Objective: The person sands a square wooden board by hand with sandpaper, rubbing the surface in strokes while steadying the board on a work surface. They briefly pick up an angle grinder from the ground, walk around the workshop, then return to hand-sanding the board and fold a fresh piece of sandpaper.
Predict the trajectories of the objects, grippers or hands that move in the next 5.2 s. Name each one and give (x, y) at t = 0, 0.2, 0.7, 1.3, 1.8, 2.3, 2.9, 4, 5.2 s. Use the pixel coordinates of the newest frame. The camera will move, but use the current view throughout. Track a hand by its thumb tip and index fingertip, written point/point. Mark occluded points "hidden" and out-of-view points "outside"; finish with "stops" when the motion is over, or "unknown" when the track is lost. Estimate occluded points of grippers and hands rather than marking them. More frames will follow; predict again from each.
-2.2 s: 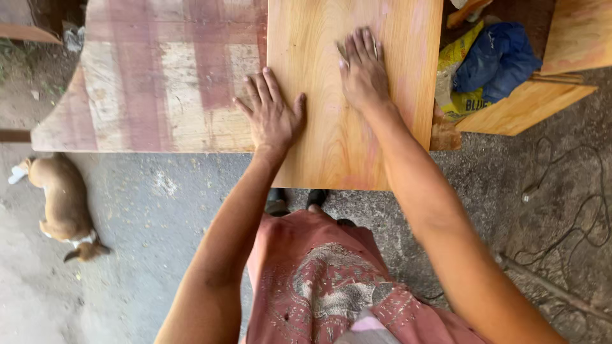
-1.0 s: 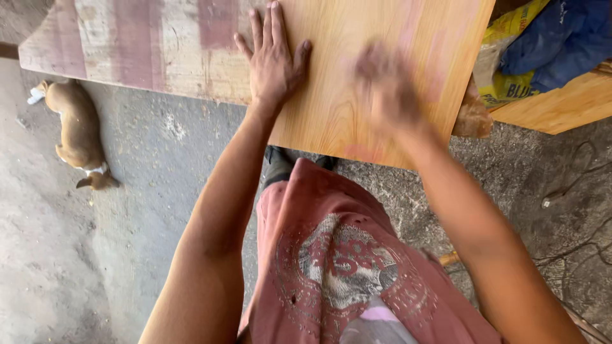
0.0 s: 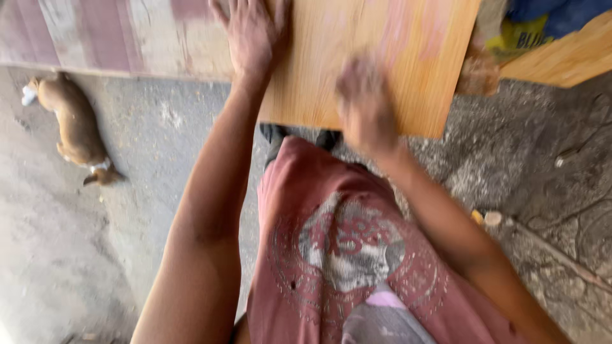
worn piece of sandpaper: (361, 76) (371, 44) outside (342, 15) outside (328, 71) (327, 115) (378, 57) (385, 11)
left hand: outside outside outside outside outside (283, 3)/outside (321, 27)/outside (320, 44)/outside (331, 29)/outside
right hand: (345, 96)/(341, 69) (358, 63)/(339, 44) outside (338, 42)/(327, 14) outside (312, 92)/(313, 58) (312, 106)/(323, 80) (352, 66)/(370, 41) (351, 34)/(375, 14)

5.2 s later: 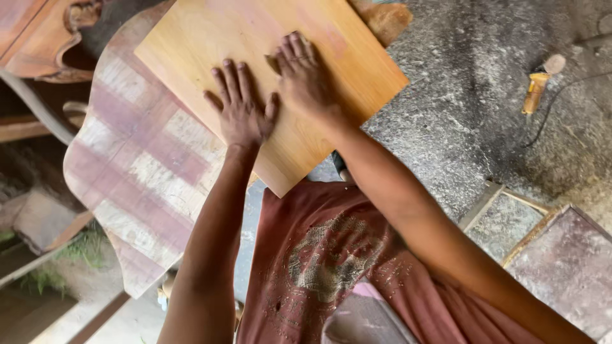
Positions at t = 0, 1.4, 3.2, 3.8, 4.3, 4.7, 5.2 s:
worn piece of sandpaper: (290, 54) (293, 48) hidden (309, 83) stops
left hand: (273, 94)/(236, 66) (274, 94)/(239, 64) (592, 82)/(590, 67) (550, 121)/(539, 95) (553, 83)/(538, 87) (512, 84)/(506, 86) (492, 101)/(485, 103)
right hand: (287, 83)/(288, 58) (285, 82)/(278, 58) outside outside outside (541, 108)/(559, 100) (535, 83)/(537, 89)

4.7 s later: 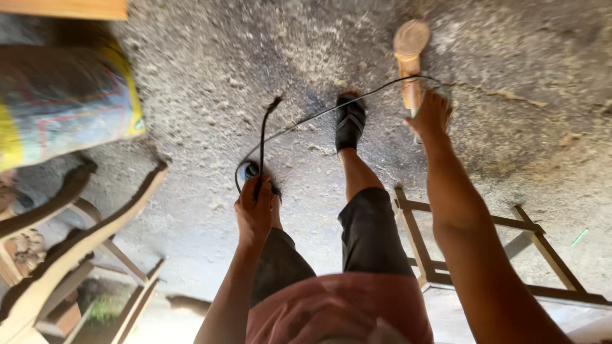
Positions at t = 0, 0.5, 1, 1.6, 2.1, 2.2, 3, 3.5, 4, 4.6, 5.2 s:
yellow angle grinder with cord: (410, 76) (403, 60) (316, 99) outside hidden hidden hidden hidden hidden hidden hidden
left hand: (266, 183)/(268, 178) (260, 203)/(260, 200) (149, 219)/(156, 210) outside unknown
right hand: (395, 121)/(429, 89) (382, 76)/(398, 71) (323, 137)/(331, 101) outside unknown

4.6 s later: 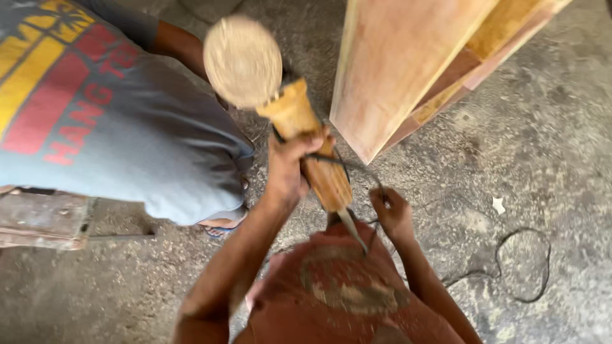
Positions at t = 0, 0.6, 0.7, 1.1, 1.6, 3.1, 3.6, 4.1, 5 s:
yellow angle grinder with cord: (297, 129) outside outside outside outside outside outside outside outside
left hand: (313, 139)/(315, 122) outside outside outside outside outside outside outside outside
right hand: (374, 194)/(374, 189) (278, 0)/outside outside outside outside outside outside outside outside

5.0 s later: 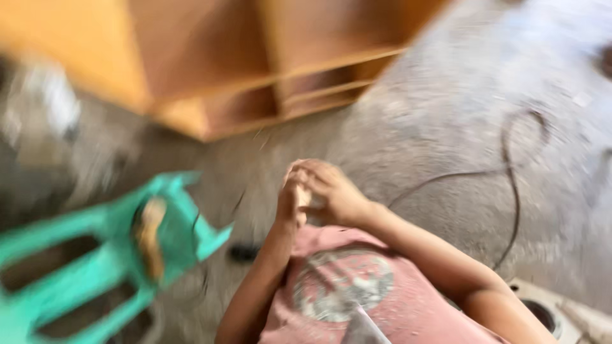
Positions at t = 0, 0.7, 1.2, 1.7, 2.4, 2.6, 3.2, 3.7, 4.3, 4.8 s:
left hand: (300, 164)/(300, 146) (487, 65)/(475, 73) outside outside outside outside outside outside outside outside
right hand: (303, 212)/(294, 178) (530, 109)/(540, 119) outside outside outside outside outside outside outside outside

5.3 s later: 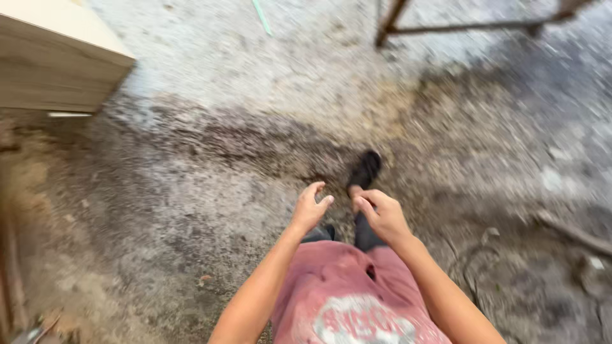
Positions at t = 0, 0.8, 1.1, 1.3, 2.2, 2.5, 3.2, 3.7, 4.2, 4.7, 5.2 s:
green pencil: (261, 16) outside outside outside hidden hidden hidden hidden hidden hidden hidden
left hand: (331, 197)/(324, 184) (280, 48)/(271, 52) (276, 54)/(273, 58) (289, 52)/(286, 55) outside outside outside outside unknown
right hand: (358, 205)/(357, 202) (323, 99)/(325, 101) (327, 107)/(329, 108) (335, 97)/(336, 98) outside outside outside outside unknown

